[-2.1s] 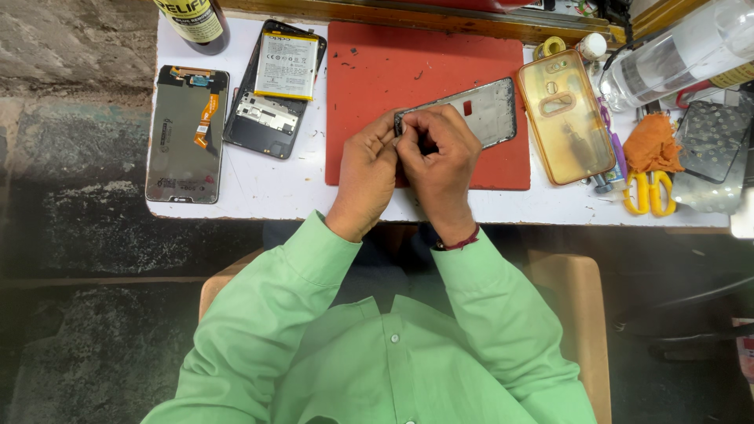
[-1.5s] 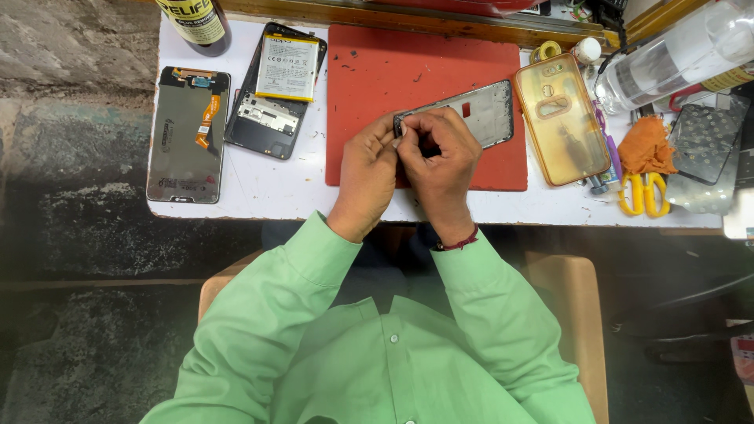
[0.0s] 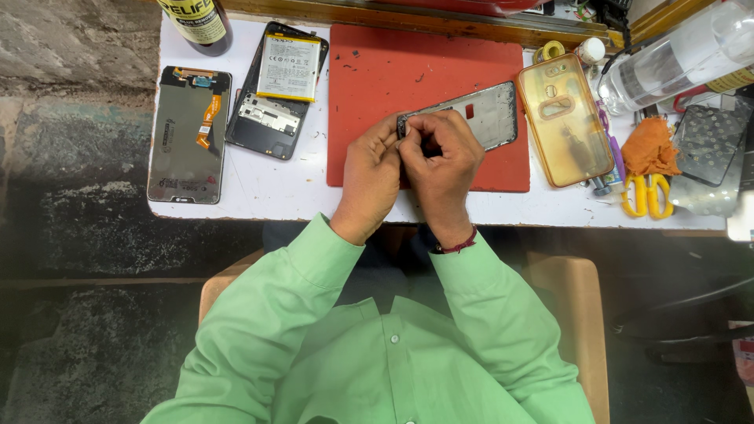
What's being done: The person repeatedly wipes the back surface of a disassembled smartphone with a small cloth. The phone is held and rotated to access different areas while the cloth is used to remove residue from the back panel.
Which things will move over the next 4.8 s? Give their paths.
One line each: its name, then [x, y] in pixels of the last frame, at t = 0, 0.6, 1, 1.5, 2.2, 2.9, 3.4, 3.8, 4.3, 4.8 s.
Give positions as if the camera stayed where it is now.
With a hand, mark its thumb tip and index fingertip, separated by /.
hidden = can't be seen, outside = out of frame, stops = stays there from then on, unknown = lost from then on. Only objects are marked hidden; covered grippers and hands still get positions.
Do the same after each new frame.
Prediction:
grey and black smartphone frame: [458, 126] [459, 126] [457, 124] [459, 134] [466, 139] stops
left hand: [405, 138]/[421, 117] [405, 140]/[424, 120] [402, 142]/[420, 116] [408, 140]/[418, 111] [398, 114]/[392, 110] [394, 111]/[386, 110] [391, 113]/[385, 113] [390, 115]/[387, 112] [386, 122]/[379, 117] [378, 129]/[372, 120]
right hand: [412, 128]/[411, 122] [413, 127]/[414, 121] [411, 130]/[408, 122] [461, 96]/[468, 93] [460, 99]/[464, 97] stops

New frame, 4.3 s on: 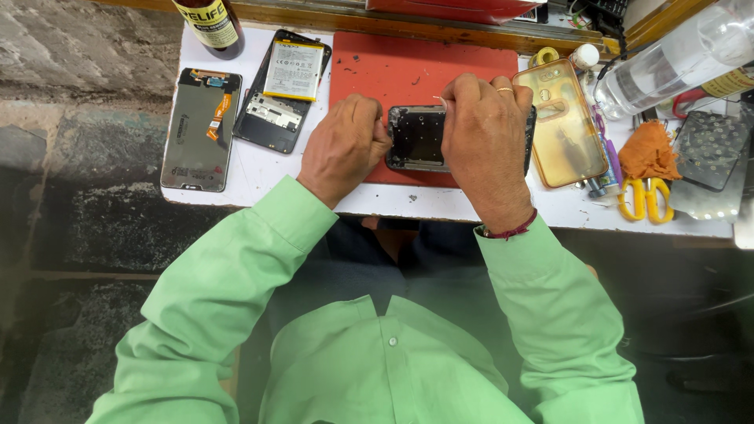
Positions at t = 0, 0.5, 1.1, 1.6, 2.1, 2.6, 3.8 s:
left hand: [381, 123]/[373, 117] [373, 128]/[365, 120] [378, 124]/[368, 107] [388, 117]/[381, 120] [389, 121]/[380, 119] [385, 133]/[375, 131] [396, 116]/[389, 114]

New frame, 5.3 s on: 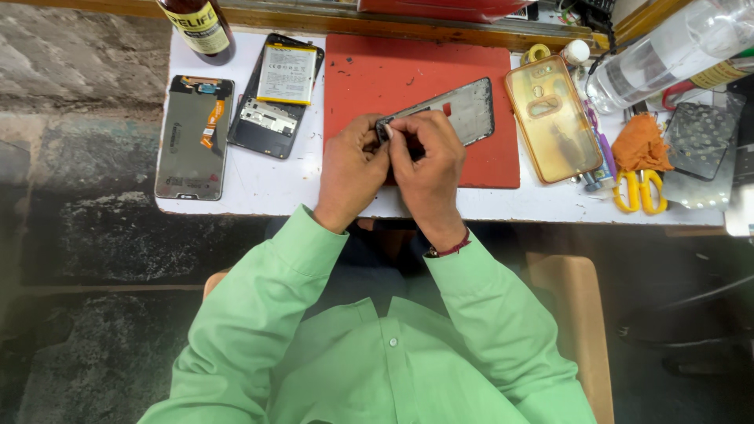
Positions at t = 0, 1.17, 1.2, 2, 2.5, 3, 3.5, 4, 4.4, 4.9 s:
grey and black smartphone frame: [439, 122] [441, 121] [440, 121] [436, 120] [429, 126] [420, 128] [440, 111] [451, 112] [441, 114] [431, 112]
left hand: [391, 140]/[392, 126] [393, 144]/[392, 130] [393, 144]/[391, 130] [386, 142]/[388, 126] [388, 138]/[385, 118] [376, 129]/[379, 109] [383, 137]/[380, 124] [436, 149]/[421, 151] [356, 34]/[427, 43] [344, 39]/[430, 46]
right hand: [393, 127]/[396, 124] [410, 133]/[410, 129] [409, 133]/[408, 130] [396, 126]/[399, 124] [548, 133]/[544, 127] [510, 166]/[512, 155] [506, 126]/[504, 122] [477, 66]/[479, 62] [449, 65]/[451, 63] [433, 59]/[437, 58]

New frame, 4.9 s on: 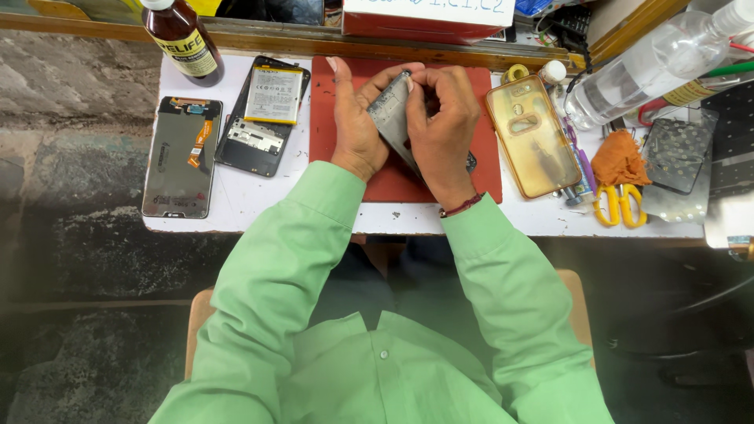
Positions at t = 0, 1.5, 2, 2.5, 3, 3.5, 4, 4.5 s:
grey and black smartphone frame: [412, 132] [212, 296] [206, 296] [199, 264] [276, 214] [411, 124] [412, 118] [409, 115]
left hand: [326, 62]/[410, 68] [165, 225]/[184, 237] [171, 227]/[177, 226] [137, 205]/[155, 207] [156, 121]/[267, 147] [328, 48]/[413, 61] [328, 48]/[407, 64] [326, 50]/[406, 63]
right hand: [412, 82]/[415, 81] [561, 185]/[566, 183] [426, 192]/[425, 168] [420, 222]/[421, 217] [508, 217]/[513, 214] [422, 83]/[425, 79] [390, 91]/[390, 90] [385, 97]/[386, 93]

